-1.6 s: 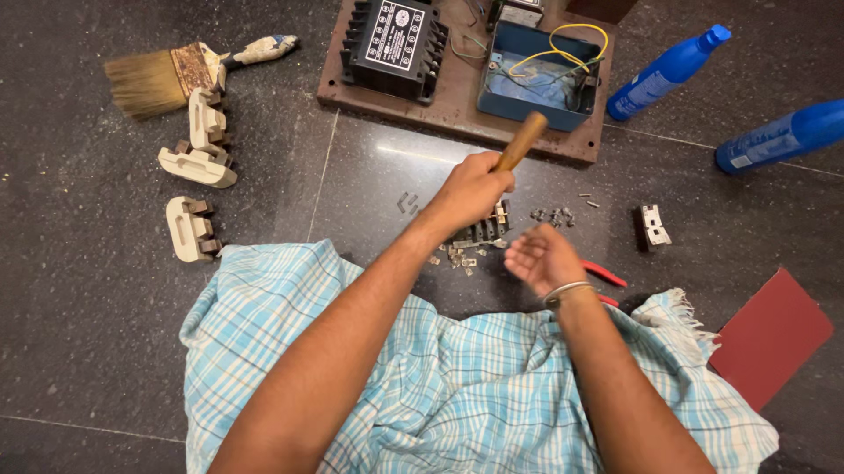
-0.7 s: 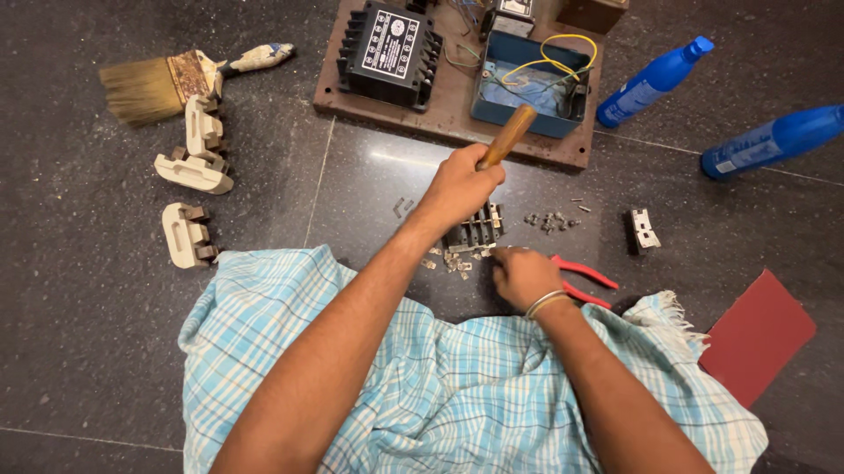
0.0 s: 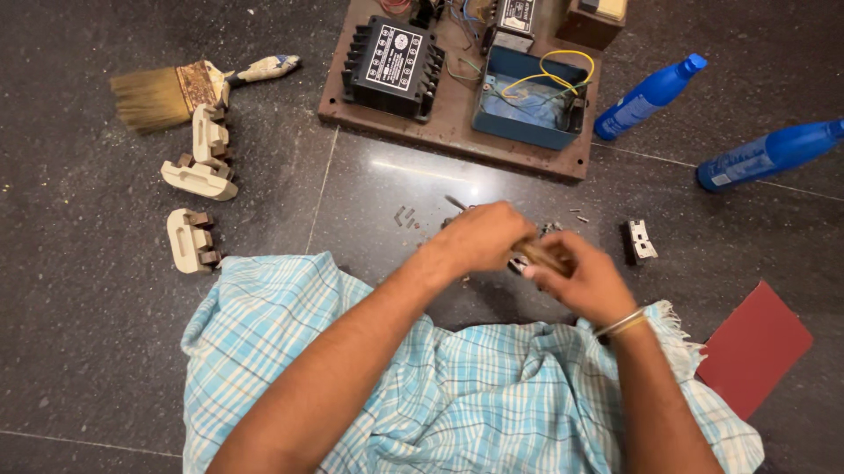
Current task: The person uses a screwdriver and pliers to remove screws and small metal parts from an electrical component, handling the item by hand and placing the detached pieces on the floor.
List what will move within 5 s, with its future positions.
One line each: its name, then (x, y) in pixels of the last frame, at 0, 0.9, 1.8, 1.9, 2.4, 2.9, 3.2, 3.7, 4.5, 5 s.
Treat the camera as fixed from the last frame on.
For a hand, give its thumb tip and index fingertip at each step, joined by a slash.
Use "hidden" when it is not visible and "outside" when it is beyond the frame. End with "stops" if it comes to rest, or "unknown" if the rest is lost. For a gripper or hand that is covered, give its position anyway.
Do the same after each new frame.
screwdriver with amber handle: (520, 244) (543, 266) (533, 263) (532, 263) (536, 263) (536, 261) (536, 264) (536, 264) (533, 258) (545, 254)
left hand: (510, 250)/(520, 246) (494, 254)/(491, 200) (496, 230)/(488, 209) (495, 211)/(490, 206) (489, 208)/(489, 207) (487, 206)/(485, 207) (488, 206)/(484, 206) (486, 204)/(484, 206) (483, 196)/(484, 196) (418, 238)/(421, 230)
right hand: (528, 276)/(537, 253) (541, 278)/(561, 274) (529, 277)/(549, 265) (529, 277)/(547, 265) (532, 273)/(550, 265) (532, 271)/(549, 264) (535, 273)/(550, 269) (534, 274)/(547, 269) (530, 269)/(546, 265) (543, 265)/(555, 257)

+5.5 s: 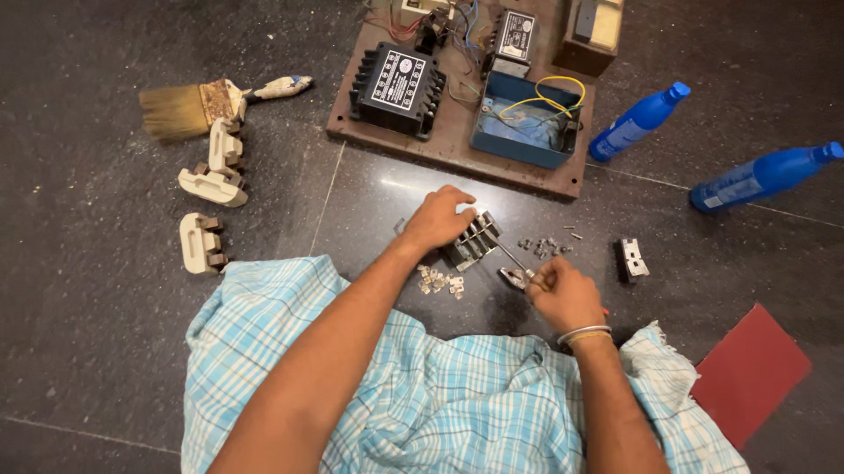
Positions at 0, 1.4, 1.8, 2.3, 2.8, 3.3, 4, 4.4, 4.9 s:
screwdriver with amber handle: (530, 274) (539, 266) (537, 262) (533, 240) (531, 253) (542, 246) (555, 240) (521, 235) (559, 238)
black and grey electrical contactor: (470, 238) (462, 237) (465, 232) (486, 236) (486, 246) (499, 235) (496, 239) (462, 228) (452, 174)
left hand: (473, 209)/(472, 197) (429, 266)/(421, 246) (470, 262)/(448, 219) (471, 226)/(488, 247) (475, 222)/(486, 243) (504, 246)/(495, 208) (491, 223)/(492, 233) (454, 190)/(473, 202) (422, 152)/(457, 147)
right hand: (532, 286)/(542, 280) (540, 278)/(549, 271) (536, 275)/(546, 267) (497, 261)/(520, 222) (505, 250)/(507, 246) (518, 252)/(527, 227) (538, 234)/(524, 223) (500, 249)/(514, 213) (571, 268)/(566, 228)

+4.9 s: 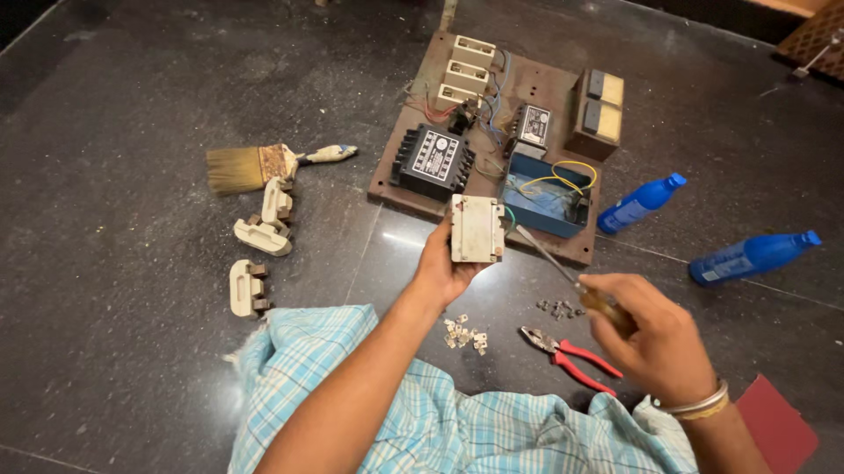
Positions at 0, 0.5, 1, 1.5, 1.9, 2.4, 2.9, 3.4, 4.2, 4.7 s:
screwdriver with amber handle: (582, 288) (567, 251) (565, 248) (569, 250) (593, 253) (581, 255) (578, 260) (578, 243) stops
black and grey electrical contactor: (476, 229) (478, 227) (478, 228) (479, 229) (479, 228) (478, 242) stops
left hand: (451, 209)/(482, 206) (455, 203)/(465, 203) (458, 202)/(464, 204) (463, 202)/(466, 202) (479, 223)/(472, 190) (468, 208)/(479, 206) (469, 215)/(478, 211) (470, 214)/(481, 218) (467, 207)/(474, 211) (472, 213)/(477, 218)
right hand: (594, 316)/(588, 280) (582, 272)/(574, 242) (580, 270)/(573, 241) (584, 272)/(578, 243) (617, 276)/(609, 247) (593, 265)/(580, 254) (591, 280)/(579, 251) (626, 261)/(572, 236) (600, 252)/(591, 237) (594, 266)/(586, 243)

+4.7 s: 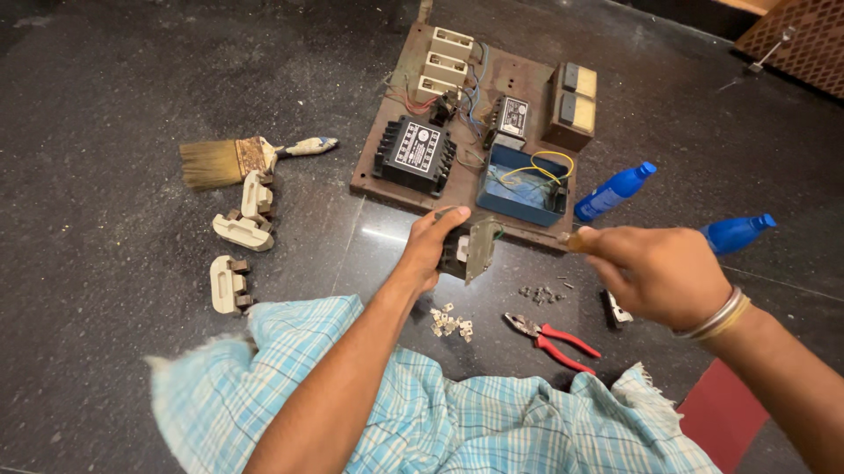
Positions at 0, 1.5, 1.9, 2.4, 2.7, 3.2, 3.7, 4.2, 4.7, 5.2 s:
screwdriver with amber handle: (570, 240) (567, 234) (559, 230) (560, 227) (565, 242) (565, 230) (559, 223) (579, 214) (572, 220) (575, 225)
black and grey electrical contactor: (470, 248) (463, 232) (461, 235) (458, 230) (463, 240) (465, 231) (464, 234) stops
left hand: (464, 213)/(468, 218) (456, 202)/(459, 199) (457, 200)/(462, 201) (446, 199)/(452, 197) (460, 206)/(463, 205) (453, 199)/(458, 195) (463, 218)/(454, 208) (444, 202)/(475, 206) (445, 201)/(476, 206) (469, 218)/(472, 212)
right hand: (586, 265)/(578, 242) (635, 215)/(615, 230) (580, 268)/(585, 238) (592, 226)/(585, 262) (599, 259)/(588, 237) (623, 224)/(613, 238) (599, 248)/(591, 227) (616, 244)/(619, 209) (607, 249)/(609, 217) (608, 249)/(619, 220)

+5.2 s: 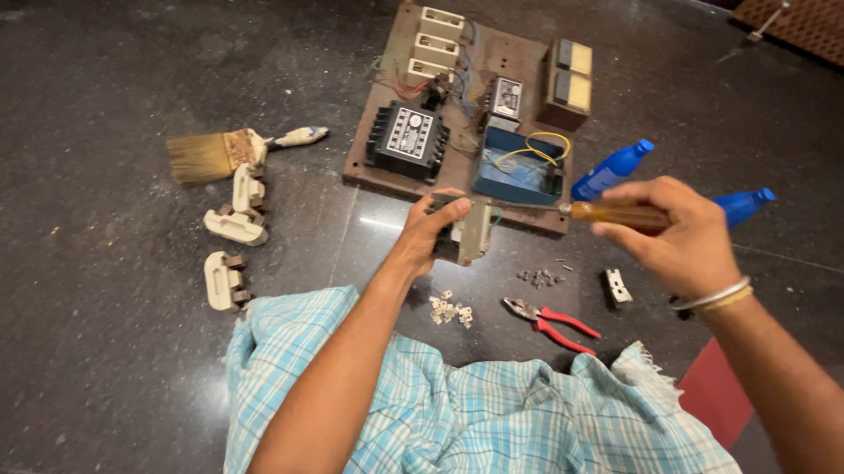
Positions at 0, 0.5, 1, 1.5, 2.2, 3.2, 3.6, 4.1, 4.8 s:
screwdriver with amber handle: (570, 209) (566, 226) (571, 211) (570, 218) (567, 216) (563, 221) (568, 225) (557, 233) (564, 225)
right hand: (604, 233)/(615, 203) (624, 222)/(616, 246) (626, 216)/(636, 202) (620, 247)/(618, 238) (612, 212)/(611, 225) (602, 244)/(610, 222) (616, 217)/(601, 237) (599, 264)/(580, 253) (594, 253)/(600, 239)

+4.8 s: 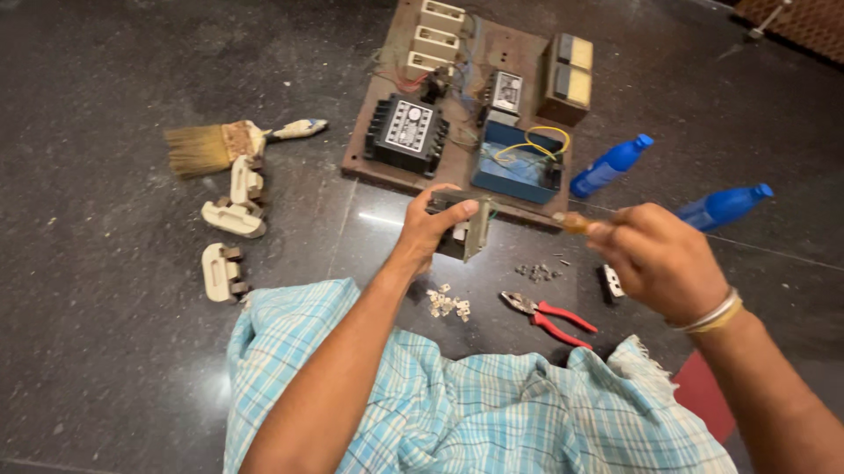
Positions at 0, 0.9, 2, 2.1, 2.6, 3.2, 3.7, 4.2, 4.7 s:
screwdriver with amber handle: (563, 220) (572, 235) (575, 228) (574, 233) (571, 216) (569, 216) (567, 225) (569, 220) (573, 220)
left hand: (472, 207)/(465, 194) (455, 201)/(462, 191) (469, 218)/(468, 203) (471, 218)/(468, 203) (465, 206)/(465, 196) (462, 205)/(462, 196) (473, 219)/(462, 203) (468, 208)/(460, 194) (473, 218)/(466, 205)
right hand: (593, 248)/(599, 234) (610, 254)/(607, 247) (610, 249)/(622, 228) (613, 254)/(606, 251) (664, 197)/(657, 206) (615, 231)/(641, 206) (605, 246)/(604, 231) (663, 216)/(647, 212) (637, 242)/(627, 240)

